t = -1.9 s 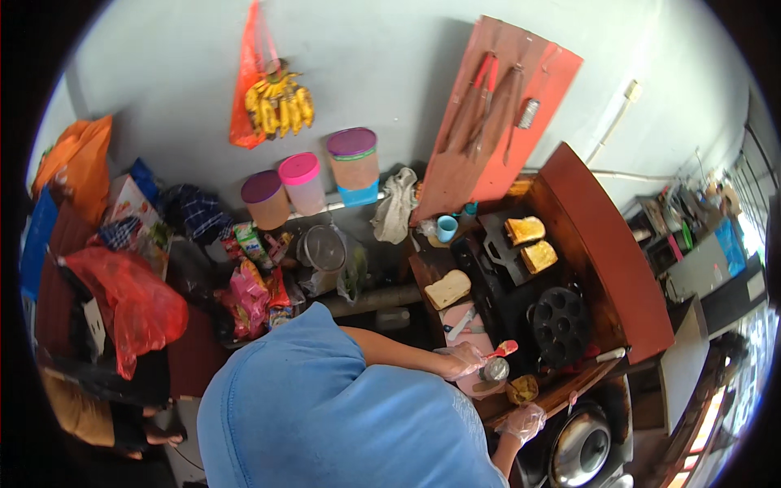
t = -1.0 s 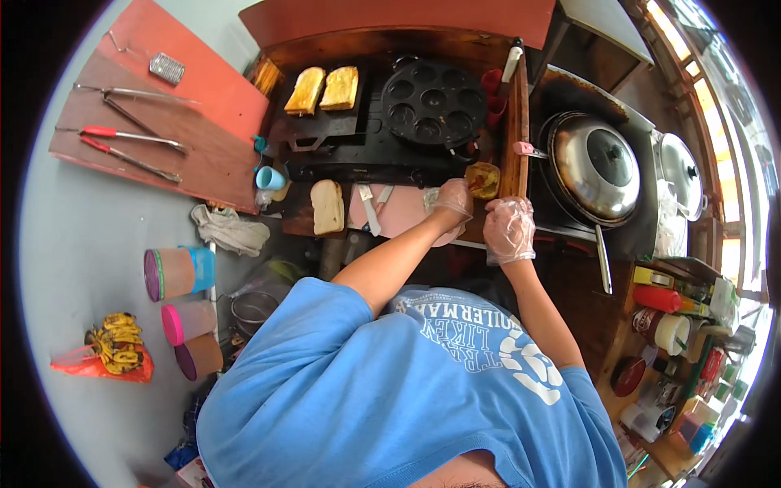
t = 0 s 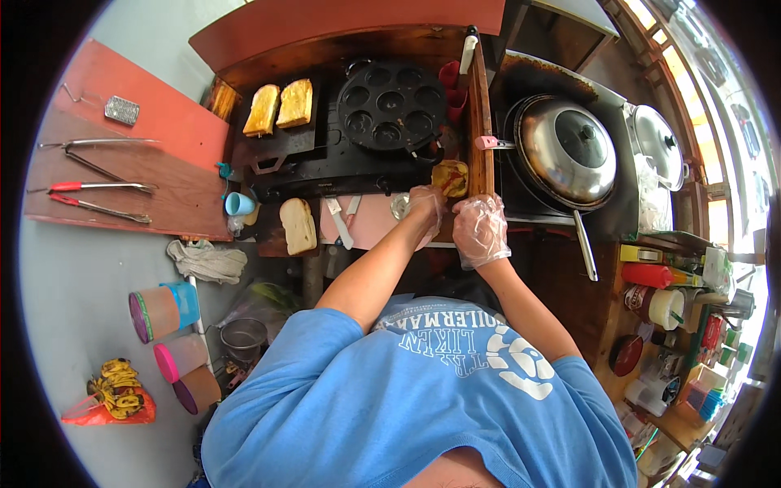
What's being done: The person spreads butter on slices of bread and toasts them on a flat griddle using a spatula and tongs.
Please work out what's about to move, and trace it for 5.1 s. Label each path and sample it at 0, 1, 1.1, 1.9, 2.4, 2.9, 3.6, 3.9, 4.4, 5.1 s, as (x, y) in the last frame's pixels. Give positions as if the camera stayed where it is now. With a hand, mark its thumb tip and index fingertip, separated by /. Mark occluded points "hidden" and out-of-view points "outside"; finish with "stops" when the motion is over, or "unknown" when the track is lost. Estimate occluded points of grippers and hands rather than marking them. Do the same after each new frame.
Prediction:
red spatula: hidden (333, 233) (310, 248) (289, 216) (300, 219) (290, 221) (300, 219) (297, 220) (296, 243) (291, 215)
left hand: (443, 182)/(445, 183) (325, 265)/(332, 252) (309, 275)/(314, 264) (273, 233)/(279, 226) (282, 234)/(287, 229) (276, 231)/(276, 231) (282, 223)/(287, 222) (281, 221)/(284, 221) (278, 243)/(277, 246) (282, 221)/(282, 222)
right hand: (462, 215)/(459, 209) (466, 210)/(466, 207) (468, 210)/(468, 207) (333, 243)/(336, 243) (334, 243)/(340, 242) (327, 248)/(338, 236) (321, 249)/(333, 233) stops

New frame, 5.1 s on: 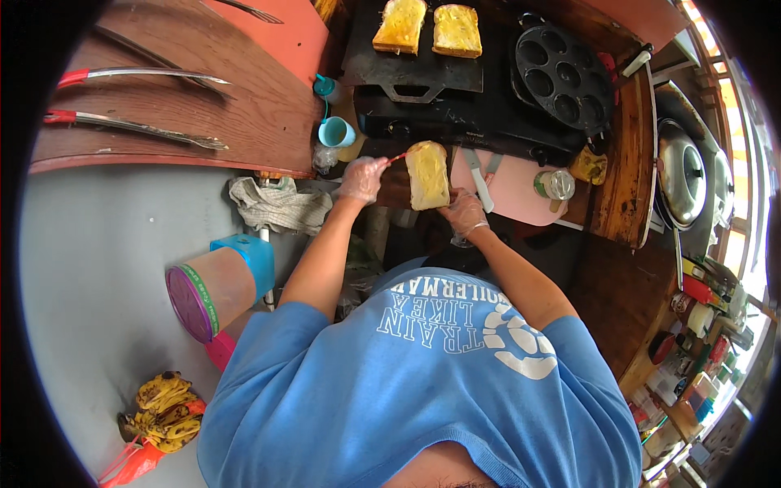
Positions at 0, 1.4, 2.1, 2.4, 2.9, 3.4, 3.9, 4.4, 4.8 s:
red spatula: (398, 159) (398, 175) (411, 190) (416, 188) (415, 201) (401, 208) (394, 205) (578, 201) (585, 177)
left hand: (385, 164)/(383, 165) (374, 180)/(371, 183) (396, 192)/(397, 193) (403, 191)/(400, 192) (399, 204)/(399, 202) (379, 214)/(378, 213) (384, 226)/(380, 224) (558, 216)/(559, 209) (578, 177)/(578, 173)
right hand: (438, 202)/(449, 192) (438, 201)/(450, 189) (439, 203)/(450, 190) (440, 204)/(448, 192) (440, 204)/(447, 191) (456, 208)/(460, 198) (486, 234)/(484, 224) (567, 255)/(564, 249) (579, 259)/(577, 249)

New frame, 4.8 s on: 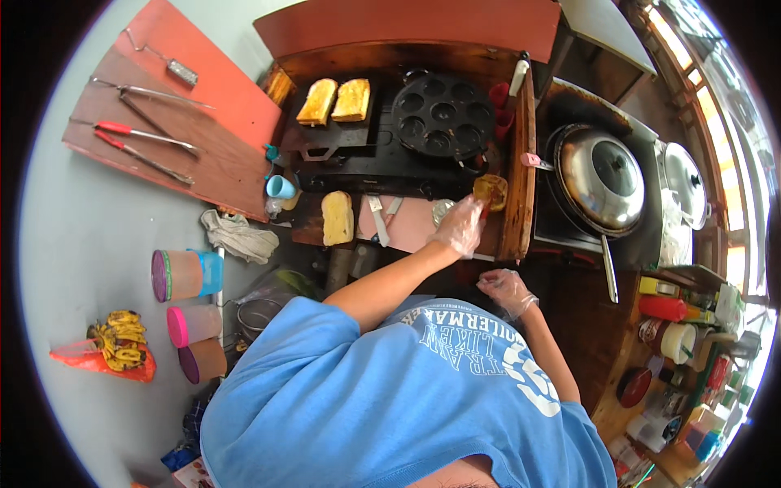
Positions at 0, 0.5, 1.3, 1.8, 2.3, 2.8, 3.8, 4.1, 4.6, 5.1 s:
red-handled metal tongs: (144, 148) (164, 126) (206, 123) (308, 147) (317, 114) (303, 146) (367, 136) (365, 129) (345, 123) (326, 133)
golden buttered toast slice: (317, 101) (317, 101) (317, 101) (317, 101) (329, 85) (320, 97) (329, 101) stops
golden buttered toast slice: (351, 100) (351, 100) (351, 100) (351, 100) (351, 100) (351, 100) (364, 95) (363, 94) (356, 85) (359, 100)
left hand: (478, 207)/(479, 204) (165, 131)/(170, 124) (181, 125)/(182, 125) (298, 166)/(304, 173) (312, 131)/(311, 132) (288, 171)/(282, 157) (369, 149)/(371, 161) (368, 140)/(372, 152) (344, 141)/(339, 143) (309, 152)/(306, 141)
right hand: (480, 283)/(485, 278) (508, 231)/(509, 223) (529, 212)/(531, 208) (534, 220)/(536, 214) (536, 225)/(538, 218) (530, 218)/(533, 214) (524, 215)/(525, 209) stops

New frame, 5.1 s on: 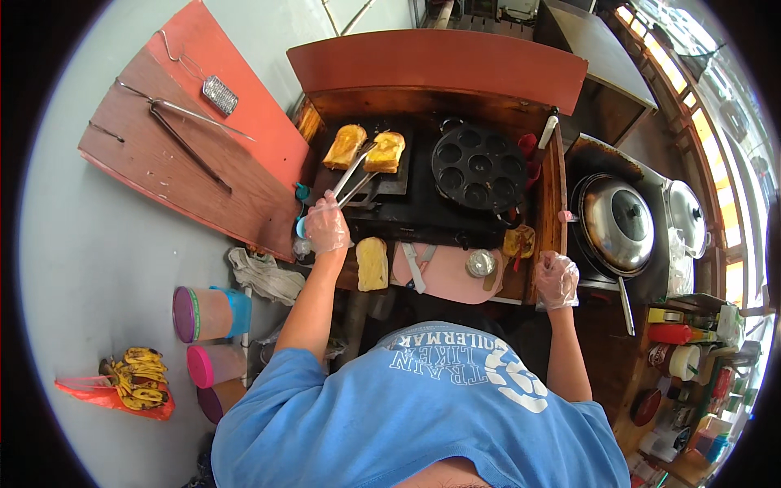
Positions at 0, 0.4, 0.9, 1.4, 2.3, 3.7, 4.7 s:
red-handled metal tongs: (349, 184) (350, 209) (353, 177) (330, 299) (387, 313) (388, 315) (332, 223)
thick white bread slice: (372, 264) (372, 264) (372, 264) (372, 264) (370, 256) (358, 258) (366, 181)
golden buttered toast slice: (384, 151) (387, 154) (379, 135) stops
left hand: (332, 205)/(328, 193) (322, 230)/(322, 221) (332, 191)/(331, 189) (324, 321)/(328, 330) (386, 332)/(395, 337) (390, 332)/(401, 337) (314, 253)/(309, 244)

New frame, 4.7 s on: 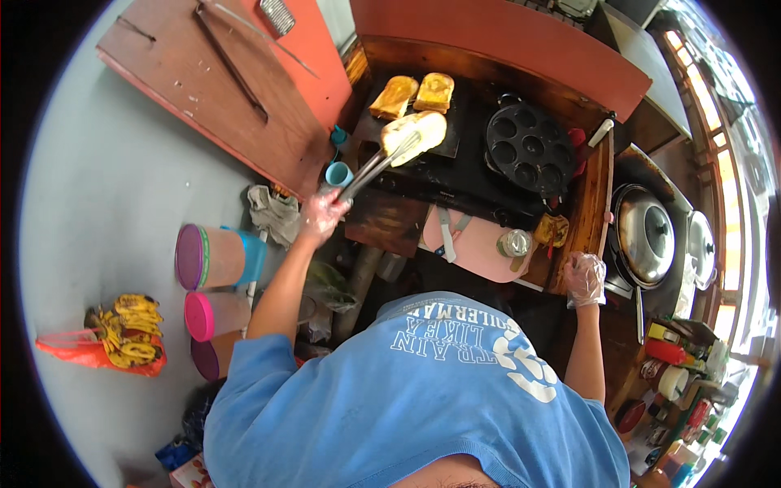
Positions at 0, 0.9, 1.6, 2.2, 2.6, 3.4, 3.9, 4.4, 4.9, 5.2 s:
red spatula: (550, 249) (550, 249) (550, 249) (550, 249) (550, 249) hidden hidden hidden (475, 208) (386, 157)
red-handled metal tongs: (369, 173) (338, 129) (281, 60) (222, 90) (207, 89) stops
thick white bread slice: (412, 135) (427, 129) stops
left hand: (346, 202)/(340, 192) (313, 134)/(321, 118) (200, 45)/(225, 8) (200, 74)/(212, 51) (436, 198)/(445, 190) (543, 226)/(540, 225) (539, 224)/(536, 222) (533, 229)/(535, 222) (458, 227)/(459, 216) (374, 176)/(375, 169)

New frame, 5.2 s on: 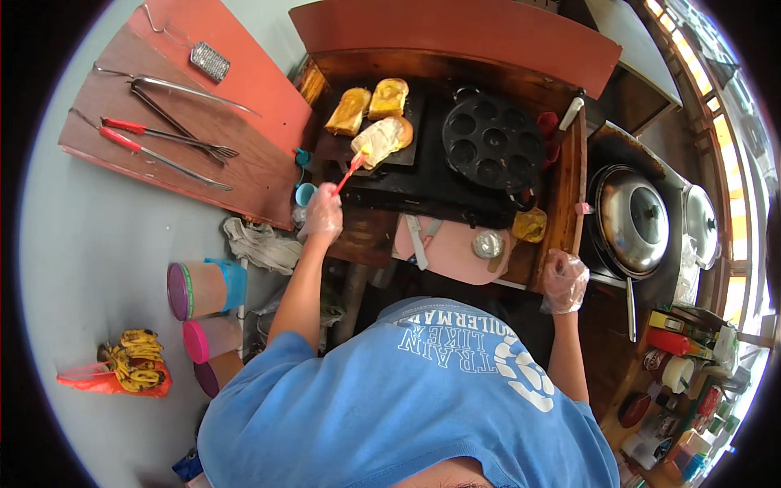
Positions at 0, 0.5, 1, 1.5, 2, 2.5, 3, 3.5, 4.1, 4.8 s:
red spatula: (350, 172) (356, 151) (370, 154) (376, 145) (374, 139) (389, 140) (378, 127) (393, 134) (390, 113) (343, 142)
left hand: (340, 192)/(341, 185) (338, 174)/(343, 158) (347, 166)/(355, 152) (351, 163)/(362, 153) (357, 150)/(365, 140) (367, 155)/(375, 149) (360, 146)/(368, 137) (371, 142)/(378, 138) (372, 111)/(372, 111) (322, 136)/(328, 136)

